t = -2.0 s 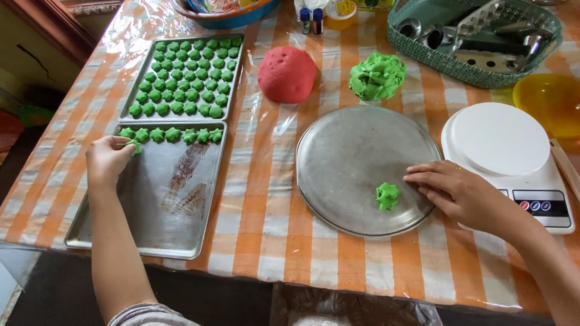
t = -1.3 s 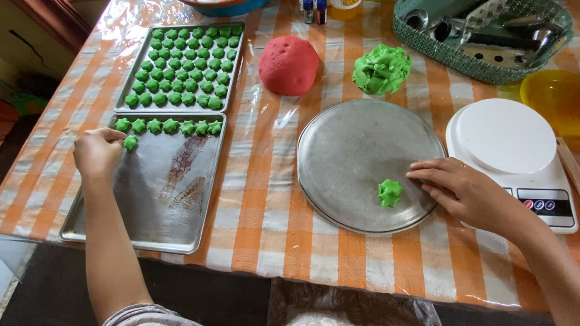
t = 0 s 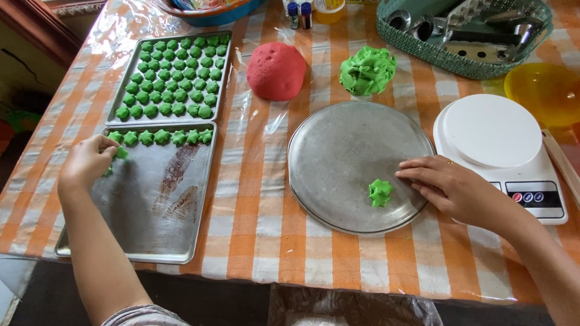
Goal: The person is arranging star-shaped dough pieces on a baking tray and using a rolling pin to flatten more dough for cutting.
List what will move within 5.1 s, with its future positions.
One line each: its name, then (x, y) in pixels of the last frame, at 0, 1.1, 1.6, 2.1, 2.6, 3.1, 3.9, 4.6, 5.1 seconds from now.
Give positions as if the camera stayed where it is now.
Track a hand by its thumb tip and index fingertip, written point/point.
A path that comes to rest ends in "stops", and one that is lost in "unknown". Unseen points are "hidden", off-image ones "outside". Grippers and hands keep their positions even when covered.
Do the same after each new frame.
green dough star: (380, 189) (380, 189) (380, 189) (381, 183) (382, 176) (260, 134) (202, 123) (135, 148) (145, 151)
left hand: (111, 148)/(117, 149) (115, 149)/(120, 149) (108, 140)/(117, 139) (385, 209)/(395, 195) (385, 164)/(395, 170) (259, 137)/(261, 122) (209, 132)/(206, 113) (136, 148)/(136, 141) (141, 147)/(137, 147)

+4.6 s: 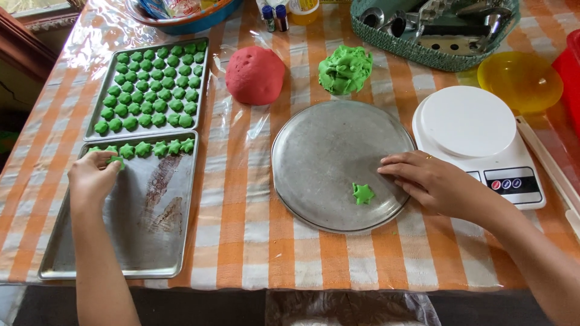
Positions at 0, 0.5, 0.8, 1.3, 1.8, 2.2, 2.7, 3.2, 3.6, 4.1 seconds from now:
green dough star: (116, 163) (127, 165) stops
green dough star: (362, 194) (362, 194) (362, 194) (362, 194) (362, 194) (362, 194) (363, 196) (392, 156) (386, 157) (239, 134)
left hand: (117, 163)/(117, 156) (123, 162)/(119, 162) (125, 162)/(121, 167) (124, 169)/(119, 168) (143, 150)/(138, 138) (344, 188)/(377, 189) (353, 191)/(365, 193) (398, 159)/(397, 152) (391, 157)/(390, 152) (245, 145)/(241, 130)
right hand: (401, 184)/(378, 173) (401, 184)/(378, 174) (403, 185)/(379, 173) (402, 185)/(380, 173) (402, 186)/(379, 173) (397, 184)/(379, 175) (399, 186)/(380, 175) (388, 174)/(388, 163) (392, 169)/(389, 164) (394, 183)/(384, 178)

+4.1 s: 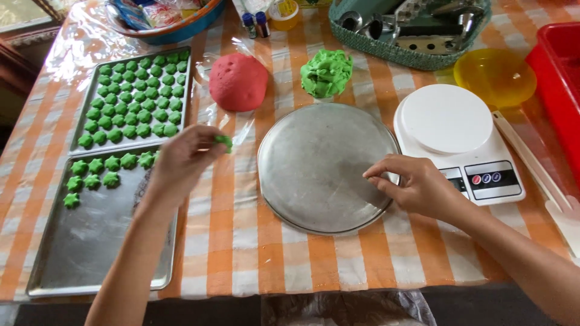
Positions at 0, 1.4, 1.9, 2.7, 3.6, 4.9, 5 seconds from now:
green dough star: (223, 141) (125, 175) stops
green dough star: (72, 200) (72, 200) (68, 201) hidden (143, 173) stops
left hand: (227, 153)/(223, 138) (52, 202)/(53, 199) (70, 194)/(71, 199) (118, 176)/(121, 169) (134, 170)/(136, 166) (343, 101)/(321, 65) (351, 105)/(321, 59)
right hand: (376, 183)/(366, 179) (371, 186)/(360, 182) (372, 186)/(361, 183) (373, 186)/(360, 182) (373, 187)/(360, 183) (356, 73)/(326, 78) (365, 81)/(331, 66)

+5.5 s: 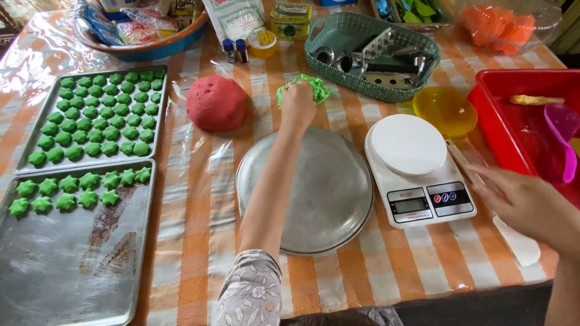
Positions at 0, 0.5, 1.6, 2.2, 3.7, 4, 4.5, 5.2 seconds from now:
white spatula: (491, 199) (490, 186) (324, 13) (293, 53) (284, 49) (306, 41) (296, 43) (285, 45)
large green dough lump: (306, 92) (292, 93) (293, 99) (299, 105) (304, 105) (300, 107) (311, 104) (305, 97)
left hand: (302, 106)/(301, 91) (280, 101)/(282, 82) (303, 119)/(284, 88) (290, 118)/(288, 91) (287, 127)/(281, 106) (294, 129)/(280, 109) (291, 119)/(279, 108) (251, 76)/(251, 60)
right hand: (475, 187)/(468, 164) (502, 204)/(503, 194) (308, 22)/(297, 46) (286, 54)/(283, 54) (280, 52)/(279, 58) (299, 32)/(291, 49) (290, 38)/(285, 43) (280, 45)/(279, 49)

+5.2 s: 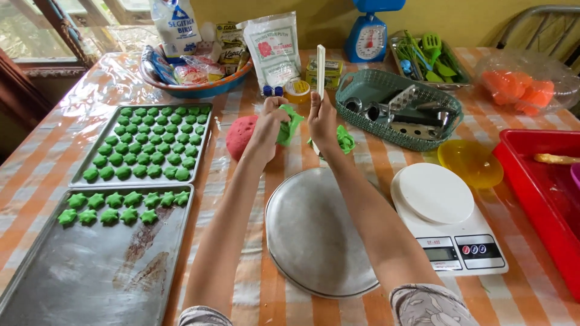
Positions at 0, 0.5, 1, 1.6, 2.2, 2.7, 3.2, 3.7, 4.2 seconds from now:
white spatula: (320, 95) (443, 88) (547, 215) (532, 243) outside stops
medium green dough portion: (287, 124) (348, 137) (462, 194) (449, 196) (449, 196) (451, 197) (443, 189) (462, 184) (457, 196)
left hand: (287, 119)/(288, 105) (366, 129)/(360, 110) (463, 212)/(467, 186) (317, 195)/(309, 181) (310, 210)/(301, 188) (439, 207)/(434, 194) (446, 190)/(432, 180) (469, 194)/(474, 163) (452, 187)/(449, 180)
right hand: (315, 94)/(312, 97) (443, 55)/(441, 85) (538, 237)/(541, 238) (536, 262)/(539, 268) (538, 233)/(517, 217) (450, 211)/(442, 174) (430, 205)/(440, 176) (460, 192)/(459, 172) (443, 197)/(453, 185)

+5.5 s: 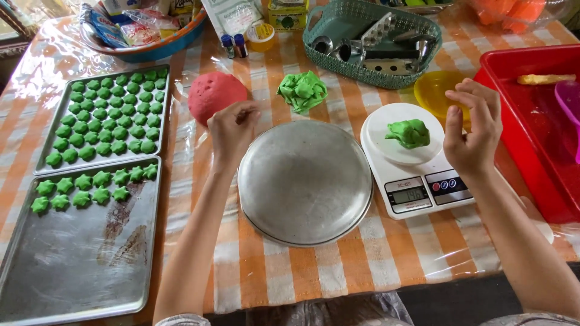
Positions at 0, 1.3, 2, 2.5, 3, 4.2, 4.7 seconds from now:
medium green dough portion: (408, 133) (408, 133) (408, 133) (408, 133) (408, 133) (408, 133) (432, 109)
small green dough bit: hidden hidden (393, 137) (285, 62) (253, 61) (302, 74) hidden
left hand: (257, 111)/(258, 104) (304, 98)/(302, 89) (410, 150)/(406, 137) (294, 72)/(296, 63) (246, 52)/(259, 39) (299, 80)/(303, 69) (308, 98)/(308, 66)
right hand: (456, 104)/(450, 94) (437, 120)/(428, 116) (400, 145)/(400, 139) (419, 128)/(419, 118) (469, 112)/(451, 112) (385, 147)/(379, 115) (424, 99)/(422, 93)

